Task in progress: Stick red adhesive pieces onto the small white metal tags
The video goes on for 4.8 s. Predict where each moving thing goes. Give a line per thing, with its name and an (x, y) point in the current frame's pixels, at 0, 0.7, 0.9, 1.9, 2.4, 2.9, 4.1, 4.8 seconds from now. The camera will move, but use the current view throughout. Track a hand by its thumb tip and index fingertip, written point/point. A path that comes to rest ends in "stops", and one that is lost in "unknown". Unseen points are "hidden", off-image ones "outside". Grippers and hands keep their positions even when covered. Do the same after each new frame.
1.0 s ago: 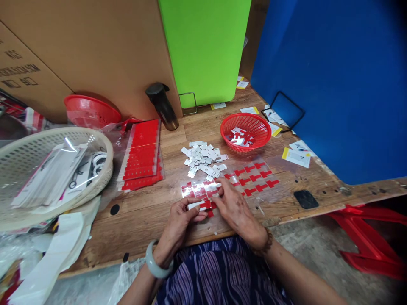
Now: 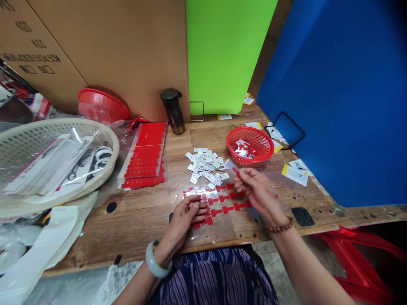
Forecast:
small white metal tag: hidden hidden (206, 181) (207, 214) (188, 190) (190, 189) (195, 206) (201, 208)
left hand: (203, 203)/(201, 199) (205, 204)/(202, 200) (204, 201)/(202, 197) (205, 218)/(205, 221) (191, 190)/(188, 191) (193, 189)/(191, 188) (198, 208)/(200, 200) (205, 210)/(206, 204)
right hand: (238, 175)/(238, 175) (212, 176)/(211, 180) (209, 180)/(210, 185) (209, 216)/(208, 209) (208, 198)/(203, 198) (208, 197)/(201, 198) (213, 204)/(214, 206) (214, 206)/(213, 208)

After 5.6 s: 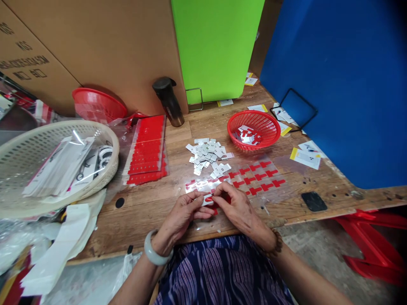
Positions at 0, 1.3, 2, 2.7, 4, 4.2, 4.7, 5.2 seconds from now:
small white metal tag: hidden hidden hidden hidden hidden hidden (217, 171) (211, 205)
left hand: (208, 199)/(209, 196) (211, 197)/(207, 194) (210, 200)/(206, 195) (211, 200)/(206, 195) (209, 197)/(205, 192) (210, 197)/(206, 192) (211, 195)/(208, 191) (217, 204)/(219, 203)
right hand: (217, 196)/(215, 199) (216, 199)/(215, 202) (217, 196)/(215, 198) (216, 196)/(213, 194) (231, 158)/(231, 154) (227, 172)/(220, 166) (224, 169)/(222, 177) (213, 194)/(208, 192)

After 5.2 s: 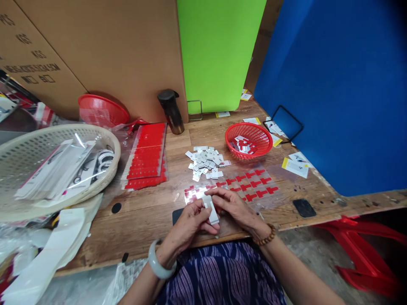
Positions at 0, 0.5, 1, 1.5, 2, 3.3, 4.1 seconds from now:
small white metal tag: (211, 209) (216, 217) (210, 208) (197, 196) (195, 194) (202, 207) (205, 208)
left hand: (216, 208)/(217, 208) (217, 217)/(217, 221) (209, 208)/(207, 217) (198, 197)/(195, 198) (198, 195)/(195, 193) (208, 212)/(206, 201) (212, 213)/(213, 201)
right hand: (212, 198)/(207, 197) (220, 213)/(214, 207) (222, 200)/(215, 194) (216, 206)/(210, 206) (213, 204)/(208, 206) (215, 204)/(216, 205) (218, 205)/(217, 206)

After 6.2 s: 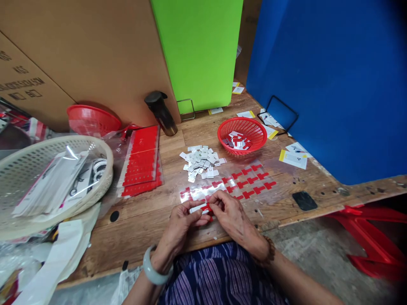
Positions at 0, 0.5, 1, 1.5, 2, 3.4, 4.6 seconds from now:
small white metal tag: (198, 208) (198, 208) (197, 208) (197, 209) (224, 156) hidden hidden
small white metal tag: hidden hidden hidden hidden hidden (206, 206) (203, 217)
red adhesive piece: (205, 208) (205, 207) (204, 208) (216, 185) (230, 160) hidden hidden
left hand: (207, 211)/(204, 202) (208, 210)/(204, 203) (206, 210)/(203, 203) (206, 211)/(204, 205) (202, 208)/(202, 195) (203, 202)/(199, 200) (203, 217)/(204, 217)
right hand: (213, 203)/(211, 207) (212, 204)/(210, 206) (216, 195)/(213, 194) (205, 207)/(207, 208) (232, 164)/(233, 167) (199, 196)/(200, 192) (210, 217)/(209, 214)

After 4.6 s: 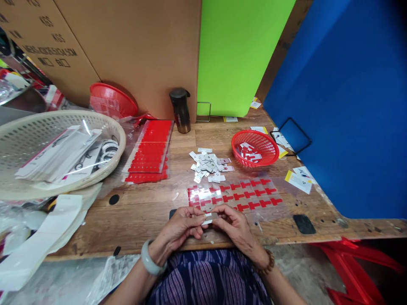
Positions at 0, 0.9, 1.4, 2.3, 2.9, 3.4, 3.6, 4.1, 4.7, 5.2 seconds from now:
small white metal tag: (207, 219) (205, 204) (206, 204) (206, 205) (205, 212) (207, 213) (207, 213) (206, 212) stops
left hand: (208, 218)/(206, 219) (207, 205)/(202, 200) (206, 206)/(204, 201) (204, 208)/(205, 202) (208, 214)/(210, 206) (210, 214)/(210, 207) (211, 213)/(210, 207) (214, 215)/(210, 208) (213, 213)/(207, 205) (209, 214)/(207, 206)
right hand: (213, 220)/(211, 217) (215, 219)/(210, 217) (216, 221)/(210, 217) (223, 216)/(225, 217) (219, 211)/(220, 214) stops

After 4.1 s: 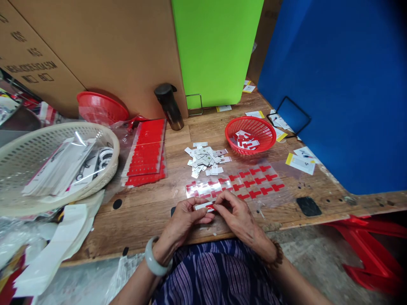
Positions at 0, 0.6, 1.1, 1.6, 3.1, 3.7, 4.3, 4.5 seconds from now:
small white metal tag: hidden hidden hidden hidden (214, 161) (204, 176) (203, 204) (203, 205)
left hand: (212, 208)/(209, 202) (211, 206)/(206, 199) (208, 208)/(205, 200) (209, 209)/(205, 202) (209, 202)/(205, 195) (199, 190)/(198, 186) (202, 204)/(205, 206) (202, 207)/(202, 208)
right hand: (217, 204)/(218, 208) (218, 205)/(216, 208) (219, 203)/(218, 206) (218, 203)/(217, 205) (212, 165)/(210, 157) (208, 167)/(210, 169) (207, 202)/(206, 196) (206, 205)/(206, 199)

